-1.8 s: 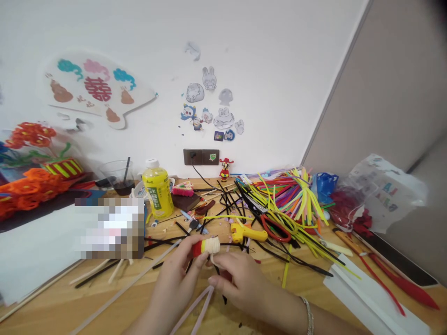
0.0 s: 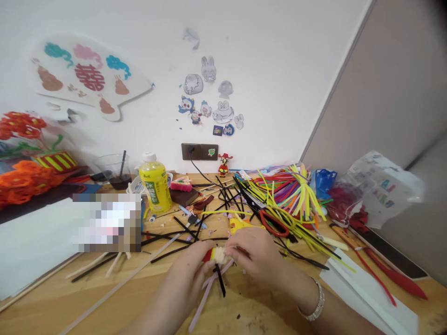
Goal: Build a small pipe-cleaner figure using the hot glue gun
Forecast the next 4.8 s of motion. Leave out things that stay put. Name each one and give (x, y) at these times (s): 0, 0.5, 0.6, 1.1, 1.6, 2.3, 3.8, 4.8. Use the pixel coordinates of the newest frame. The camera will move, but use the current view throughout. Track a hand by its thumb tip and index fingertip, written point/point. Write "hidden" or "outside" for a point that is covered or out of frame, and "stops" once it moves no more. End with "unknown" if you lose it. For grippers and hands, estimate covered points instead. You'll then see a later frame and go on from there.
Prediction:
red, yellow and cream pipe-cleaner figure: (214, 255) (218, 259) (217, 257) (205, 245) (205, 245) (218, 261) (216, 259) (215, 258)
left hand: (211, 260)/(219, 261) (221, 262)/(224, 257) (219, 259)/(221, 254) (206, 247)/(206, 241) (203, 247)/(207, 242) (218, 267)/(222, 260) (218, 260)/(216, 252) (215, 261)/(218, 258)
right hand: (226, 251)/(227, 256) (227, 244)/(226, 251) (226, 246)/(224, 255) (215, 265)/(216, 275) (222, 267)/(226, 276) (230, 245)/(230, 258) (224, 249)/(225, 264) (230, 246)/(230, 263)

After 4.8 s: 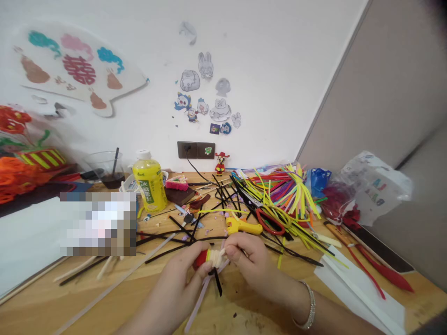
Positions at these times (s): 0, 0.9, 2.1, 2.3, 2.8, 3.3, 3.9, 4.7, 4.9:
left hand: (211, 261)/(215, 258) (219, 259)/(216, 254) (220, 256)/(220, 258) (219, 257)/(216, 263) (219, 257)/(217, 261) (218, 255)/(222, 248) (214, 260)/(221, 250) (211, 258)/(220, 249) (208, 253)/(219, 249)
right hand: (227, 245)/(227, 262) (217, 254)/(220, 272) (217, 270)/(210, 256) (217, 266)/(210, 257) (220, 267)/(210, 239) (221, 266)/(209, 249) stops

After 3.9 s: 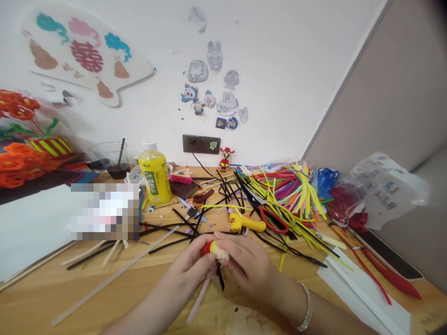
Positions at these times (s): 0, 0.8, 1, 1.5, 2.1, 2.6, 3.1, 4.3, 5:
red, yellow and cream pipe-cleaner figure: (214, 249) (216, 249) (217, 249) (218, 247) (211, 251) (217, 234) (224, 221) (218, 230) (215, 234)
left hand: (218, 254)/(225, 244) (215, 252)/(224, 244) (212, 247)/(223, 243) (222, 253)/(222, 240) (221, 258)/(214, 251) (211, 244)/(217, 241) (213, 236)/(215, 219) (215, 235)/(218, 224) (217, 238)/(218, 232)
right hand: (226, 260)/(214, 247) (225, 258)/(213, 245) (224, 258)/(213, 245) (225, 255)/(217, 243) (221, 257)/(221, 248) (226, 237)/(224, 237) (233, 224)/(228, 223) (220, 233)/(220, 229) (218, 238)/(216, 234)

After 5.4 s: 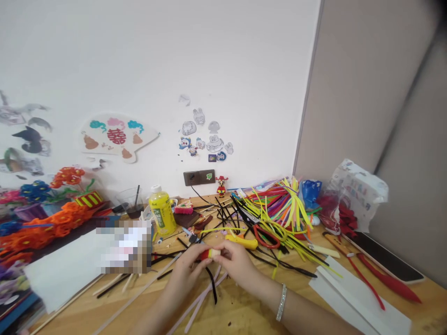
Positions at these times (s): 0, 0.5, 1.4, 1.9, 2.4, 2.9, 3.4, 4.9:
red, yellow and cream pipe-cleaner figure: (210, 254) (217, 241) (237, 220) (217, 242) (210, 252) (210, 252) (210, 255) (208, 264)
bent black pipe cleaner: (212, 279) (212, 279) (176, 243) (186, 288) stops
left hand: (210, 258)/(213, 251) (202, 249)/(205, 231) (200, 260)/(210, 258) (211, 258)/(207, 234) (211, 261)/(210, 242) (211, 261)/(211, 247) (208, 260)/(210, 246) (215, 266)/(218, 255)
right hand: (214, 257)/(211, 254) (223, 239)/(221, 244) (240, 221)/(237, 224) (221, 244)/(222, 247) (214, 254)/(217, 257) (212, 256)/(216, 256) (213, 262)/(212, 254) (216, 260)/(215, 266)

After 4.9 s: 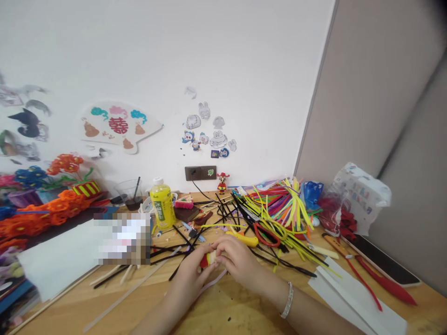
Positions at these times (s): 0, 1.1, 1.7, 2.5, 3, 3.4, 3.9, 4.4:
red, yellow and cream pipe-cleaner figure: (209, 259) (208, 254) (203, 246) stops
yellow hot glue gun: (242, 238) (233, 237) (236, 226) (235, 225) (233, 227) (232, 227) (230, 228) (241, 222)
left hand: (216, 262)/(218, 251) (202, 261)/(211, 248) (203, 252)/(205, 243) stops
right hand: (217, 256)/(217, 261) (237, 238)/(230, 227) (238, 233)/(237, 229) (237, 224)/(237, 236) (236, 226)/(241, 242) (235, 227)/(241, 242) (233, 227)/(241, 246) (237, 225)/(239, 225)

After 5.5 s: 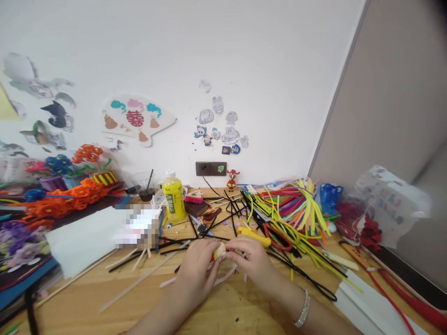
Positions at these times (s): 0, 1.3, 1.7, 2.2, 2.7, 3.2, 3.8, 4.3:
left hand: (218, 259)/(222, 248) (220, 260)/(226, 253) (220, 261)/(227, 255) (219, 260)/(226, 257) (220, 259)/(228, 255) (217, 258)/(225, 253) (219, 259)/(225, 253) (218, 262)/(227, 257)
right hand: (224, 255)/(220, 253) (226, 252)/(226, 260) (226, 254)/(226, 260) (227, 255)/(224, 261) (226, 256)/(225, 261) (225, 255)/(223, 258) (225, 255)/(224, 260) (226, 255)/(226, 262)

